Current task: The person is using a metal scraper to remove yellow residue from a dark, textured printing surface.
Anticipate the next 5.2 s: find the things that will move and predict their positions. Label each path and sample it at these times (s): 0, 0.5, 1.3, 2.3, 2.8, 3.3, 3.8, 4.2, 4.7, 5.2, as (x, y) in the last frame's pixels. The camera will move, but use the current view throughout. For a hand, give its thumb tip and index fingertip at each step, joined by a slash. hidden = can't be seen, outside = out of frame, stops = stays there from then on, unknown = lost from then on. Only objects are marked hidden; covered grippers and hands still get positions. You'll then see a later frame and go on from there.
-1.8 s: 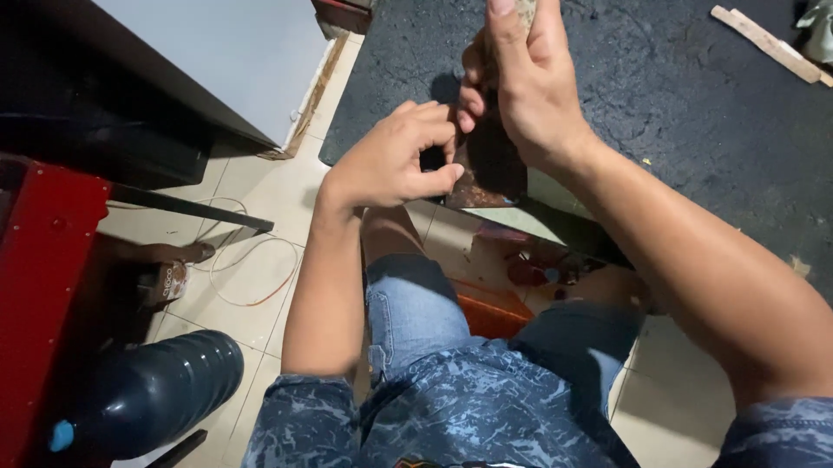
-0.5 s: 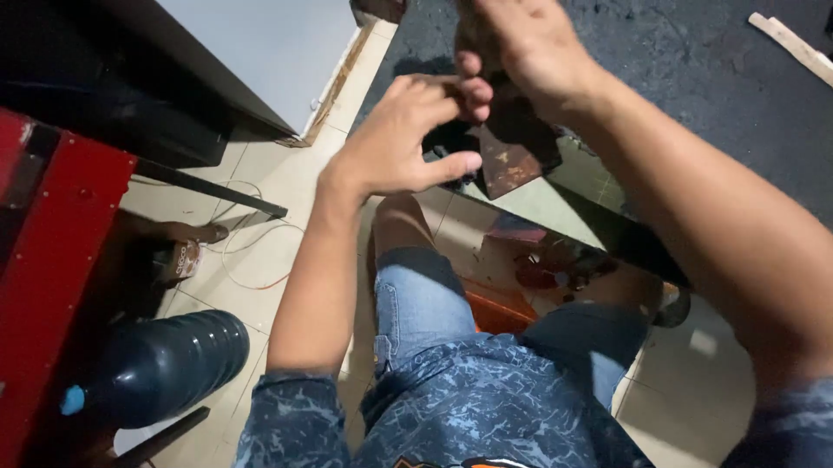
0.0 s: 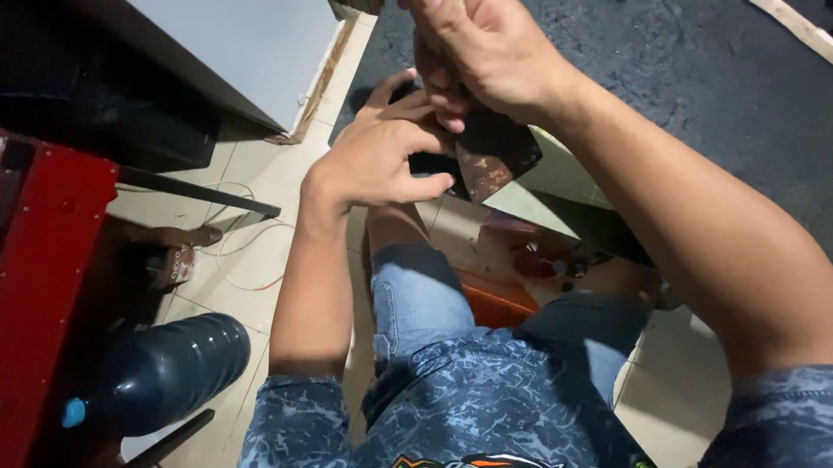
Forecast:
rusty metal scraper with pale handle: (471, 94) (467, 91) (482, 96) (469, 96) (467, 94) (446, 138) (601, 27) (601, 37) (596, 35) (584, 49)
left hand: (454, 177)/(464, 161) (450, 175)/(463, 163) (453, 174)/(461, 166) (444, 170)/(456, 164) (442, 169)/(441, 171) (449, 171)/(455, 171) (465, 177)/(467, 173) (463, 149)/(478, 130) (466, 141)/(481, 109) (462, 170)/(465, 173)
right hand: outside/(441, 75) outside/(432, 72) (431, 1)/(447, 79) outside/(432, 67) outside/(430, 33) (399, 64)/(394, 82) outside outside outside outside

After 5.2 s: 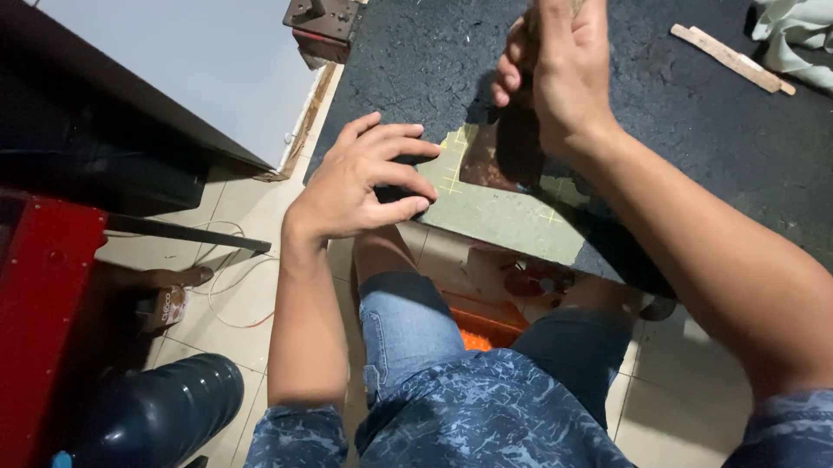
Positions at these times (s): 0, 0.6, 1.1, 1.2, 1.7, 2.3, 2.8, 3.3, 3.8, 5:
rusty metal scraper with pale handle: (523, 91) (521, 125) (512, 139) (530, 118) (503, 118) (553, 164) (581, 152) (564, 172) (561, 177) (521, 167)
left hand: (427, 203)/(431, 205) (425, 200)/(423, 202) (411, 196)/(410, 189) (421, 203)/(423, 186) (422, 212)/(427, 206) (412, 197)/(421, 192) (432, 205)/(411, 202) (420, 197)/(411, 202) stops
right hand: outside/(542, 15) (522, 29)/(521, 36) (513, 44)/(512, 46) (539, 22)/(543, 25) (495, 45)/(503, 65) (574, 202)/(554, 159) (608, 193)/(599, 190) (574, 189)/(562, 145) (547, 186)/(510, 181) (484, 185)/(457, 189)

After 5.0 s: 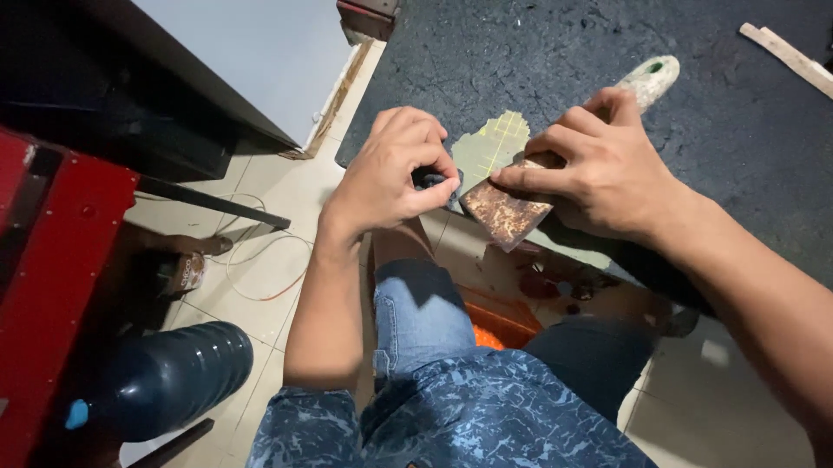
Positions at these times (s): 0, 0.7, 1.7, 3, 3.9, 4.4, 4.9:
rusty metal scraper with pale handle: (568, 159) (580, 131) (586, 124) (577, 126) (608, 140) (596, 194) (605, 184)
left hand: (456, 183)/(448, 186) (454, 180)/(446, 180) (453, 180)/(445, 180) (448, 179)/(442, 184) (468, 195)/(452, 172) (448, 185)/(442, 194) (440, 184)/(429, 199)
right hand: (526, 174)/(497, 176) (529, 164)/(509, 150) (526, 152)/(512, 148) (510, 160)/(507, 146) (597, 166)/(534, 122) (537, 241)/(508, 180) (536, 235)/(501, 172)

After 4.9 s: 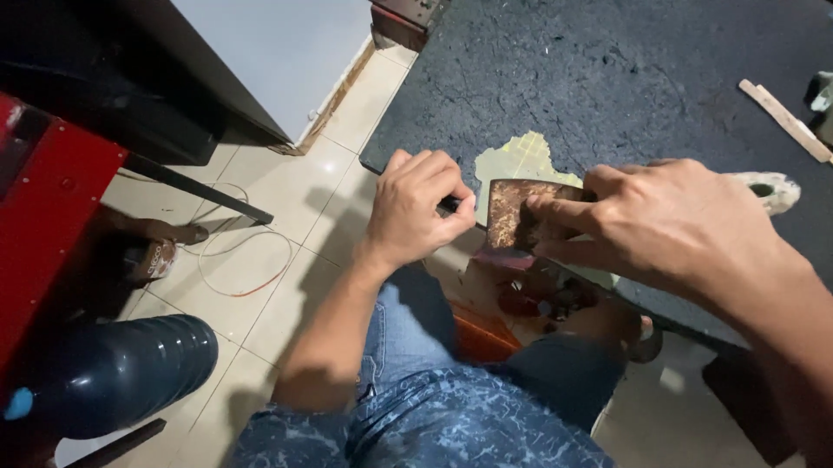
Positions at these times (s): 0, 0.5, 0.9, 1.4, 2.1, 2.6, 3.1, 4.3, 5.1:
rusty metal scraper with pale handle: (622, 211) (614, 208) (642, 181) (612, 195) (613, 202) (610, 204) (610, 196) (605, 204) (608, 210)
left hand: (463, 194)/(451, 207) (464, 197)/(458, 204) (485, 205)/(489, 197) (464, 178)/(463, 155) (488, 179)/(483, 111) (471, 183)/(480, 114) (460, 166)/(482, 117) (472, 179)/(492, 134) (469, 178)/(491, 133)
right hand: (553, 252)/(522, 189) (550, 244)/(532, 193) (587, 209)/(571, 158) (558, 238)/(539, 188) (588, 199)/(520, 179) (584, 214)/(519, 178) (576, 228)/(525, 186) (594, 208)/(526, 176) (578, 215)/(524, 190)

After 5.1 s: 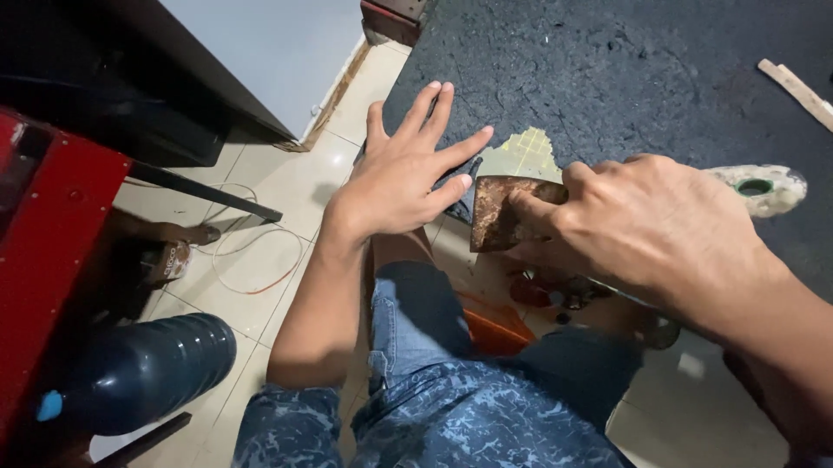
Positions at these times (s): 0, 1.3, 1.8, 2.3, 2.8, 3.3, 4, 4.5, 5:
rusty metal scraper with pale handle: (617, 207) (611, 171) (604, 177) (607, 177) (647, 209) (601, 209) (619, 201) (620, 205) (632, 195)
left hand: (469, 176)/(491, 127) (491, 199)/(436, 198) (476, 187)/(449, 222) (475, 207)/(407, 190) (462, 207)/(484, 185) (465, 210)/(477, 209) (474, 204)/(465, 203) (463, 194)/(455, 204) (450, 210)/(471, 212)
right hand: (584, 213)/(527, 186) (553, 200)/(555, 137) (542, 194)/(554, 146) (552, 193)/(560, 150) (577, 252)/(549, 205) (544, 255)/(523, 191) (547, 246)/(521, 163) (563, 211)/(532, 171) (563, 247)/(555, 175)

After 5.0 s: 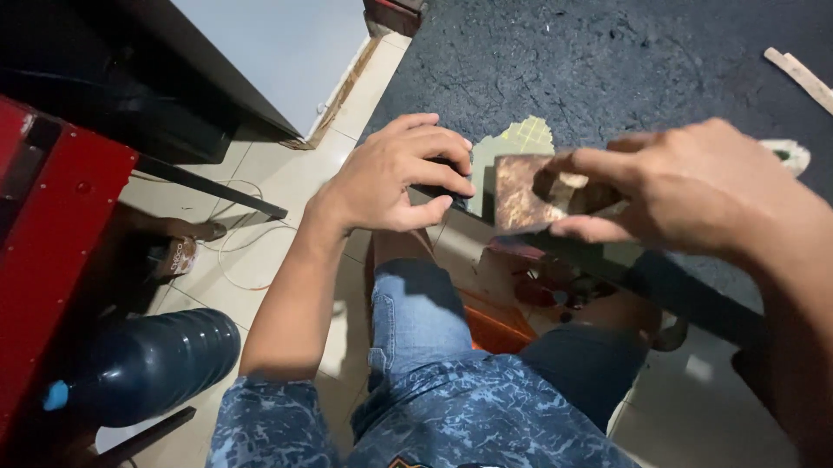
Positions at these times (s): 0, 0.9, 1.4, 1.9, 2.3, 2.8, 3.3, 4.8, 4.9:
rusty metal scraper with pale handle: (630, 182) (606, 209) (625, 209) (612, 208) (611, 207) (605, 198) (613, 202) (616, 200) (607, 193)
right hand: (561, 235)/(554, 164) (532, 264)/(519, 182) (553, 268)/(537, 196) (543, 270)/(515, 184) (547, 269)/(520, 184) (541, 266)/(508, 181) stops

